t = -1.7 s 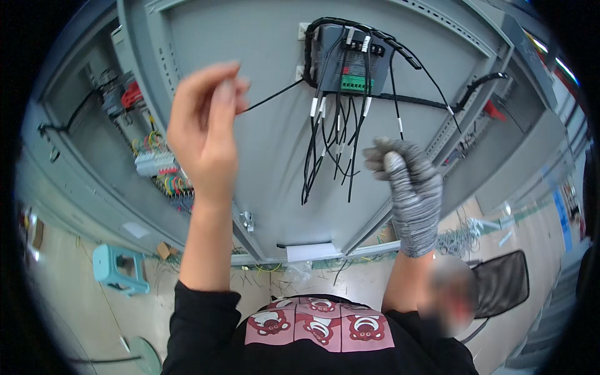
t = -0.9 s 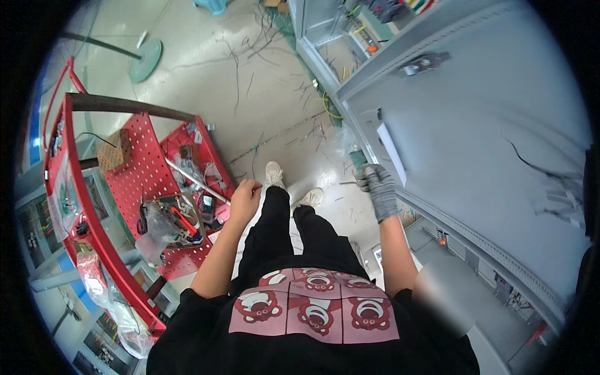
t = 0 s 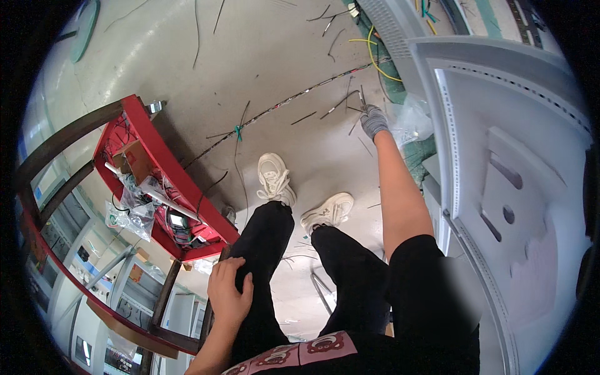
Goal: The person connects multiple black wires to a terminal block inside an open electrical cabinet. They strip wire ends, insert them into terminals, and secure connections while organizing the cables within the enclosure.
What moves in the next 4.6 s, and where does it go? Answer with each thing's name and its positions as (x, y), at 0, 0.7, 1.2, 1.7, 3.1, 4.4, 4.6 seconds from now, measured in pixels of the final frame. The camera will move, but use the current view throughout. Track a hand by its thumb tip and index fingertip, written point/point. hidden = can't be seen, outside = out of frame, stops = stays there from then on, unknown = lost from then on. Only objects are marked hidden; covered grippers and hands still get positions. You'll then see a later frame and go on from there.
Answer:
left hand: (247, 276)/(242, 262) (244, 274)/(239, 261) (250, 271)/(243, 260) outside/(416, 349) unknown
right hand: (361, 115)/(362, 108) (361, 105)/(365, 102) (346, 117)/(345, 111) outside/(420, 365) unknown

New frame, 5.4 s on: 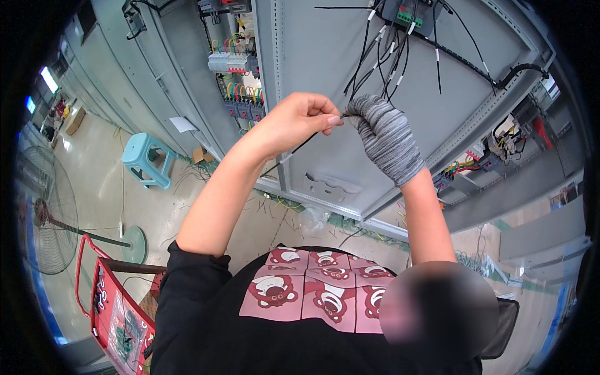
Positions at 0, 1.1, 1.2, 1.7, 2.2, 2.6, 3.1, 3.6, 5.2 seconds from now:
black wire with white sleeves: (337, 117) (389, 79) (397, 62) (432, 6) outside outside outside outside hidden
bundle of black labeled wires: (392, 39) (392, 39) (392, 39) (392, 39) (395, 33) (399, 34) stops
left hand: (338, 121)/(335, 125) (386, 89)/(388, 83) (392, 75)/(393, 69) outside outside outside outside stops
right hand: (352, 119)/(352, 110) (401, 84)/(403, 76) (409, 73)/(410, 63) (444, 9)/(450, 7) outside outside (443, 3)/(449, 0) (443, 14)/(455, 18) (449, 13)/(458, 13)

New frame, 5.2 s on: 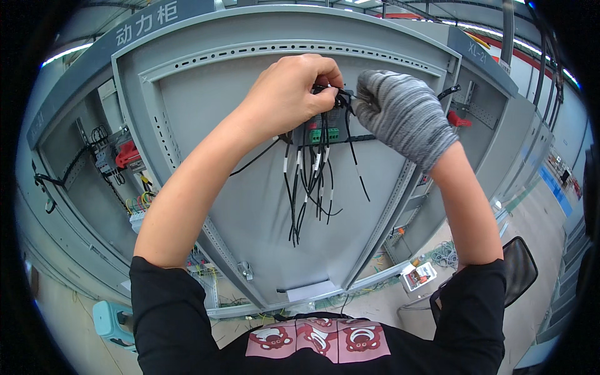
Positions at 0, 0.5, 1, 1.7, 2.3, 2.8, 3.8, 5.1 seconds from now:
left hand: (329, 92)/(331, 86) (328, 89)/(330, 83) (332, 92)/(328, 87) (333, 88)/(328, 84) (322, 82)/(326, 77) (333, 83)/(339, 80) (332, 83)/(332, 77) (334, 95)/(341, 89)
right hand: (360, 99)/(368, 92) (348, 97)/(359, 90) (341, 98)/(342, 98) (359, 104)/(355, 71) (345, 92)/(346, 79) (350, 86)/(343, 72) (343, 85)/(349, 76) (356, 102)/(352, 99)

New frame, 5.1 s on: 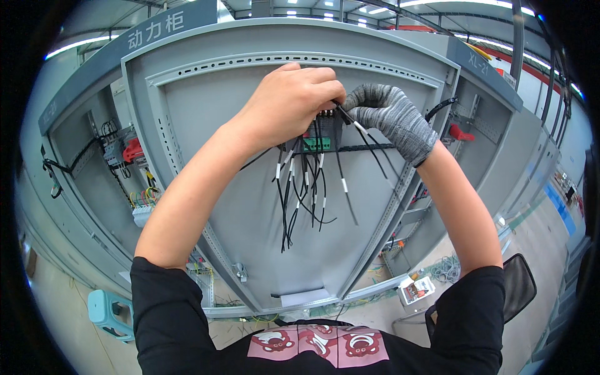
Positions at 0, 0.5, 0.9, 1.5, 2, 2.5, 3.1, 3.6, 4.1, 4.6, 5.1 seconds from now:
left hand: (327, 105)/(333, 99) (331, 97)/(333, 89) (335, 98)/(336, 93) (336, 89)/(333, 84) (337, 88)/(335, 84) (340, 100)/(346, 88) (341, 92)/(344, 88) (338, 93)/(345, 89) (335, 89)/(340, 89) (333, 92)/(344, 90) (312, 91)/(318, 85)
right hand: (348, 113)/(346, 109) (338, 106)/(350, 93) (355, 103)/(351, 97) (353, 107)/(369, 92) (354, 104)/(362, 100) (358, 96)/(359, 97) (359, 105)/(362, 99) (364, 104)/(363, 91) (366, 98)/(359, 84) (360, 100)/(359, 93) (346, 93)/(354, 87)

